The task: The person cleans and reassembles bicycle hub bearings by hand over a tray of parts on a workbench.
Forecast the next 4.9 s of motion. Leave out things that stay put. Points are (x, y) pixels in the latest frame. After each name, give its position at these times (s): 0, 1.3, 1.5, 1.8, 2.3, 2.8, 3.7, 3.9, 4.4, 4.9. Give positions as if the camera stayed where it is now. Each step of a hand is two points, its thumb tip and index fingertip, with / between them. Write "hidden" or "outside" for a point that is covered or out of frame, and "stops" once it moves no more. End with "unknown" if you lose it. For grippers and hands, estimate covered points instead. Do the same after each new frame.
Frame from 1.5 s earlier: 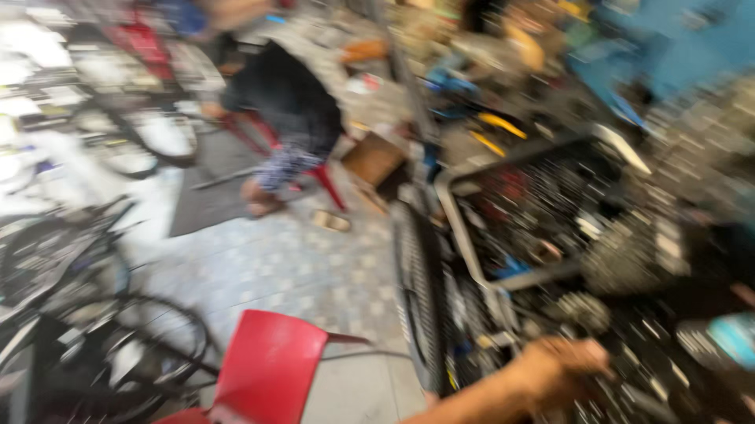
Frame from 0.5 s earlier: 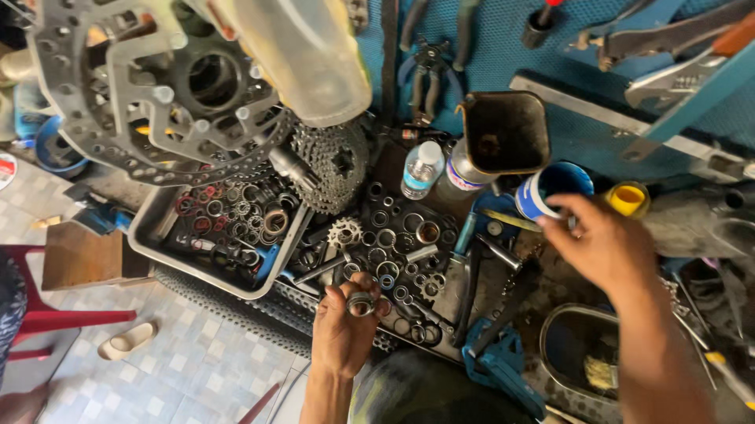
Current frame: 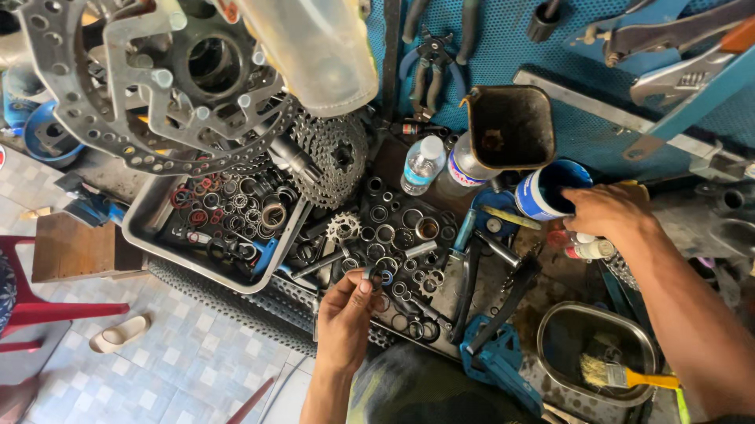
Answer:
small steel cartridge bearing: (368, 276) (415, 266) (425, 267) (426, 267) (426, 275) (423, 270) (421, 264) (424, 264) (435, 274) (436, 279)
left hand: (364, 284)/(373, 280) (407, 276)/(413, 268) (418, 278)/(422, 272) (422, 280)/(426, 275) (418, 282)/(426, 281) (413, 278)/(421, 278) (402, 268)/(413, 265) (410, 274)/(418, 264) (422, 281)/(433, 275) (420, 283)/(433, 280)
right hand: (570, 221)/(567, 193) (515, 314)/(498, 255) (471, 325)/(451, 261) (465, 323)/(445, 260) (456, 309)/(438, 246) (457, 299)/(431, 260) (464, 311)/(455, 254) (467, 310)/(457, 255) (471, 314)/(450, 258) (457, 311)/(437, 257)

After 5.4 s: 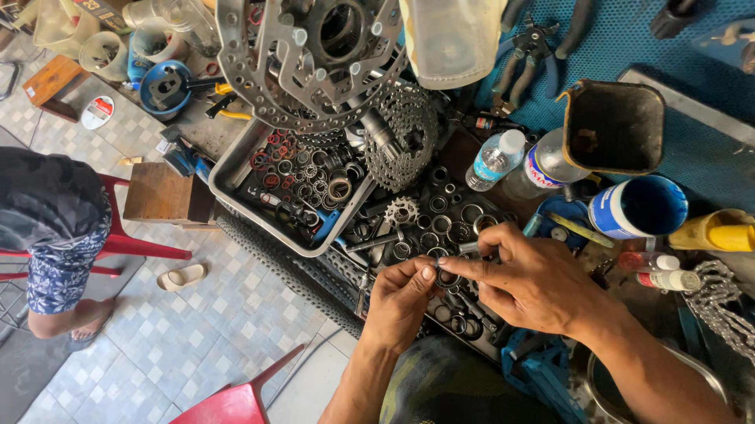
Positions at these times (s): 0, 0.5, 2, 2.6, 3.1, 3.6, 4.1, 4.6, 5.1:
small steel cartridge bearing: (445, 272) (435, 262) (443, 262) (436, 256) (445, 249) (453, 248) (458, 248) (417, 262) (415, 263)
left hand: (428, 268)/(441, 273) (422, 269)/(432, 263) (431, 272)/(440, 265) (424, 266)/(433, 257) (435, 264)/(441, 254) (445, 263)/(449, 252) (450, 264)/(452, 253) (412, 274)/(414, 268) (410, 274)/(412, 269)
right hand: (482, 288)/(446, 262) (476, 295)/(456, 265) (485, 280)/(467, 230) (469, 305)/(455, 264) (482, 295)/(479, 240) (478, 285)/(471, 238) (532, 238)/(525, 202) (512, 235)/(514, 222) (505, 242)/(517, 227)

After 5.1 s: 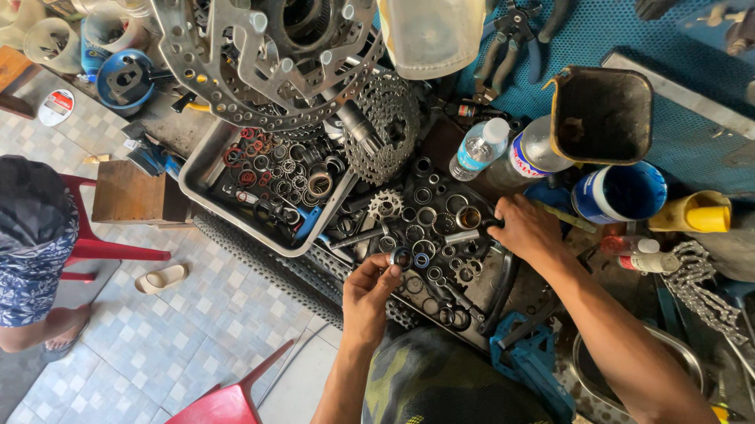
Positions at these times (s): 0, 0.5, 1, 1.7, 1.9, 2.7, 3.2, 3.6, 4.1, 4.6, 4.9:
small steel cartridge bearing: (401, 257) (400, 258) (398, 258) (416, 256) (430, 253) (430, 255) (428, 256) (423, 255) (431, 263) stops
thin dark bearing seal: hidden hidden hidden (485, 226) (472, 220) (432, 254) (428, 256) (423, 255) (431, 263) stops
yellow utility knife: (570, 219) (570, 219) (570, 219) (570, 219) (570, 219) (570, 219) (570, 219) (558, 231) (546, 243) (536, 253) (503, 267)
left hand: (397, 269)/(399, 263) (393, 269)/(396, 262) (391, 268)/(394, 262) (405, 263)/(413, 258) (419, 261)/(427, 259) (419, 265)/(425, 262) (418, 264)/(428, 259) (410, 262)/(420, 256) (418, 269)/(429, 264) (426, 267)/(434, 258) (427, 270)/(433, 259)
right hand: (491, 230)/(503, 215) (501, 223)/(503, 222) (498, 212)/(501, 192) (491, 227)/(496, 218) (483, 241)/(483, 226) (450, 280)/(444, 262) (471, 271)/(467, 230) (537, 227)/(540, 205) (553, 203)/(554, 200) (515, 265)/(515, 249) (486, 275)/(478, 247)

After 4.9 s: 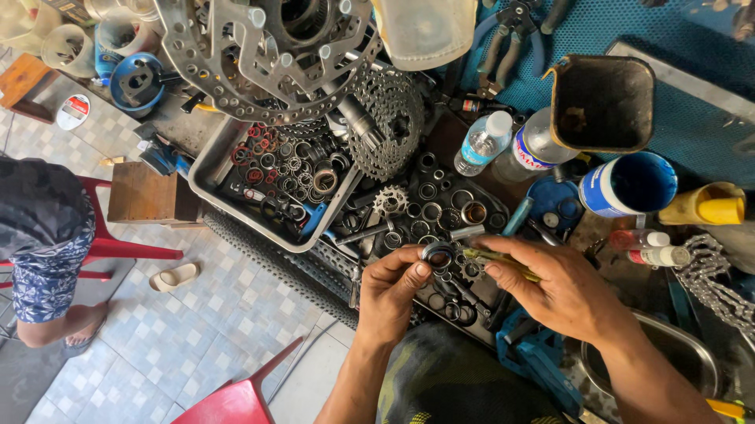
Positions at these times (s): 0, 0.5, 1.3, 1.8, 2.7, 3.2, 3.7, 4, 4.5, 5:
yellow utility knife: (501, 261) (495, 264) (483, 271) (484, 283) (498, 210) (556, 210) stops
left hand: (428, 266)/(435, 255) (427, 268)/(434, 257) (440, 267)/(444, 263) (431, 263)/(442, 260) (413, 265)/(420, 262) (423, 265)/(432, 262) (430, 269)/(442, 270) (433, 271)/(442, 271) (438, 279)/(440, 274) (434, 261)/(431, 260)
right hand: (488, 271)/(480, 243) (483, 274)/(474, 250) (458, 279)/(458, 269) (471, 260)/(468, 243) (496, 229)/(499, 200) (479, 246)/(469, 224) (456, 263)/(453, 258) (456, 256)/(455, 251) (457, 255)/(458, 244) (454, 265)/(451, 253)

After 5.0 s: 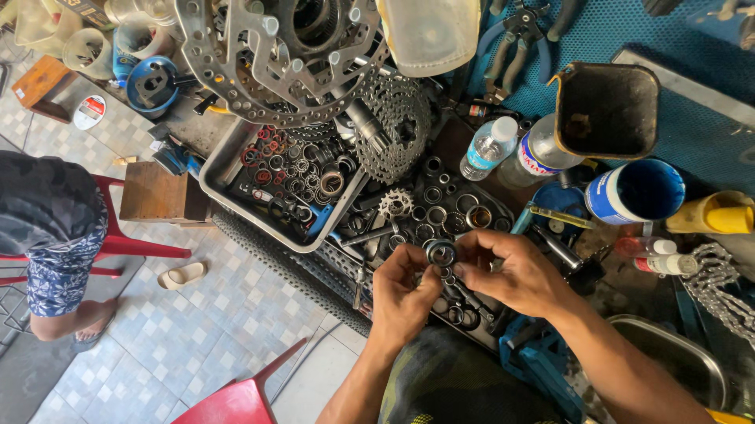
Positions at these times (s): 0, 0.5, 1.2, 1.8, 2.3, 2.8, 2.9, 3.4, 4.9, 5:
small steel cartridge bearing: (441, 253) (451, 257) (453, 258) (449, 261) (456, 264) (449, 270) (447, 269) (411, 258) (414, 263) (414, 263)
left hand: (437, 269)/(434, 267) (440, 275)/(434, 273) (438, 266)/(438, 253) (435, 271)/(436, 253) (425, 257)/(444, 259) (438, 283)/(445, 271) (436, 281)/(445, 272) (397, 257)/(410, 266) (437, 214)/(441, 194) (427, 222)/(429, 205)
right hand: (457, 273)/(455, 261) (461, 275)/(461, 268) (469, 266)/(466, 264) (465, 266)/(460, 259) (466, 255)/(464, 264) (462, 264)/(463, 274) (460, 266)/(464, 275) (494, 263)/(492, 236) (501, 232)/(504, 205) (501, 231)/(506, 206)

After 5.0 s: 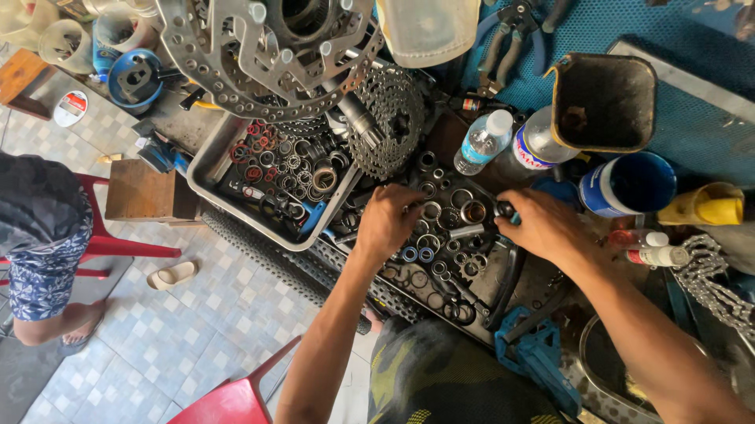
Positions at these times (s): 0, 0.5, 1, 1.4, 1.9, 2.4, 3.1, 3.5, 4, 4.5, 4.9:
silver bearing race ring: hidden hidden hidden hidden (450, 249) (407, 253) (417, 259) (416, 261) (433, 262) (436, 271) (430, 266)
left hand: (422, 211)/(425, 195) (421, 212)/(433, 202) (426, 202)/(429, 196) (433, 208)/(428, 200) (449, 265)/(447, 252) (415, 267)/(409, 262) (416, 273)/(407, 265) (413, 281)/(400, 240) (431, 285)/(427, 242) (437, 294)/(438, 250) (436, 286)/(430, 249)
right hand: (498, 220)/(502, 194) (504, 212)/(493, 188) (492, 217)/(490, 193) (469, 223)/(467, 205) (458, 252)/(455, 243) (604, 214)/(626, 178) (642, 228)/(652, 214) (640, 223)/(651, 204) (536, 287)/(505, 241) (484, 299)/(441, 261) (484, 322)/(442, 269)

